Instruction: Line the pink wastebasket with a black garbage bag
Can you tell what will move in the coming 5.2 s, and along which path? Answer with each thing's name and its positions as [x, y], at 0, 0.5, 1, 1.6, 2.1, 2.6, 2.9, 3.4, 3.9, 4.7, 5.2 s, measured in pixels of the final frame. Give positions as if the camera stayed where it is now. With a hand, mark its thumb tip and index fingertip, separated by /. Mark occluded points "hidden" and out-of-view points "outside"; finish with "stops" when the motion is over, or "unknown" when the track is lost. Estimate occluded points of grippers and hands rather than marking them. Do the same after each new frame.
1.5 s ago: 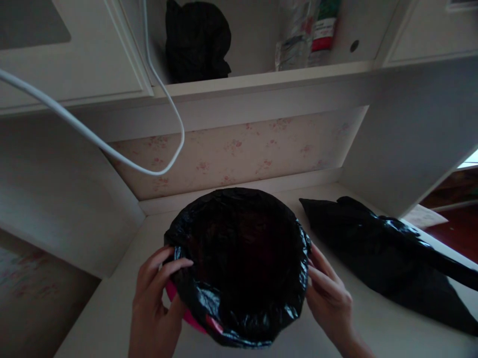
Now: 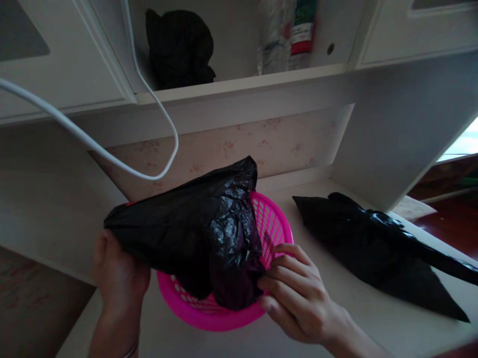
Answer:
pink plastic wastebasket: [228, 266] [253, 250] [258, 244] stops
empty black garbage bag: [198, 229] [164, 246] [139, 259] [158, 250] [140, 265] stops
black garbage bag with trash: [373, 249] [373, 249] [373, 249] [373, 249] [373, 249] [371, 244] [378, 233] [353, 216] [287, 169] [242, 243] [250, 257]
right hand: [265, 296]/[261, 294] [307, 253]/[303, 266] [316, 244]/[308, 253] [313, 243]/[304, 251] [351, 228]/[369, 212] [350, 230]/[360, 221] [385, 219]/[385, 213] unknown

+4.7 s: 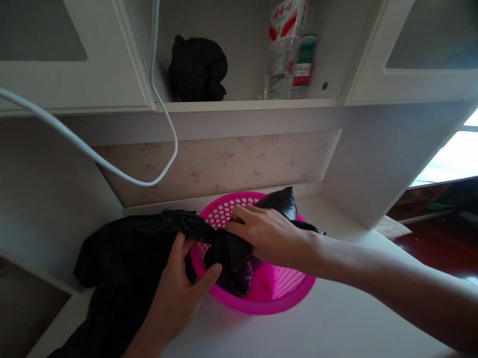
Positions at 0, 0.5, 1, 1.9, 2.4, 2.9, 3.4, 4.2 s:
black garbage bag with trash: [243, 249] [252, 262] [254, 272] [251, 265] [250, 255] [244, 254] [248, 259] [255, 281]
left hand: [215, 257]/[193, 229] [228, 251]/[215, 255] unknown
right hand: [245, 234]/[231, 232] [251, 259]/[226, 236] [244, 252]/[241, 254] [263, 237]/[248, 221] [279, 198]/[277, 199] [295, 236]/[288, 240] [258, 241]/[242, 225] [353, 215]/[329, 203]

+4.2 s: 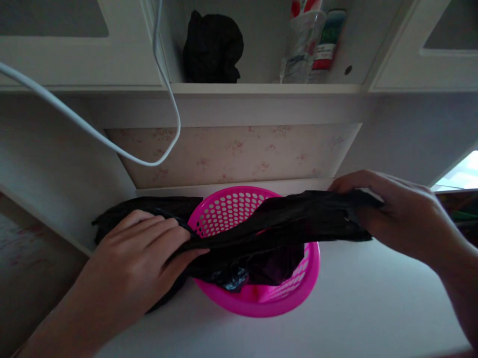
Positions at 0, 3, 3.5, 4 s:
black garbage bag with trash: [258, 239] [236, 272] [245, 272] [244, 262]
right hand: [362, 205]/[337, 192] [325, 303]/[309, 305] [268, 242]/[262, 237] [287, 205]/[274, 193]

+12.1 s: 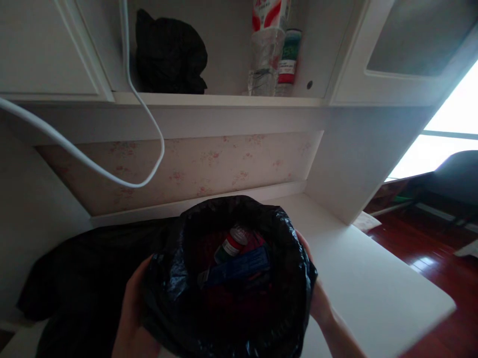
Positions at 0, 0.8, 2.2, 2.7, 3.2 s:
pink plastic wastebasket: [235, 278] [247, 269] stops
black garbage bag with trash: [232, 278] [237, 276] [241, 278] [242, 281] [232, 273]
left hand: [165, 287]/[151, 263] [164, 269]/[159, 262] [168, 289]/[172, 267] [162, 271]/[144, 251] [161, 254]/[149, 238]
right hand: [298, 262]/[289, 232] [320, 266]/[310, 242] [336, 332]/[316, 289] [338, 321]/[335, 326] [287, 229]/[292, 207]

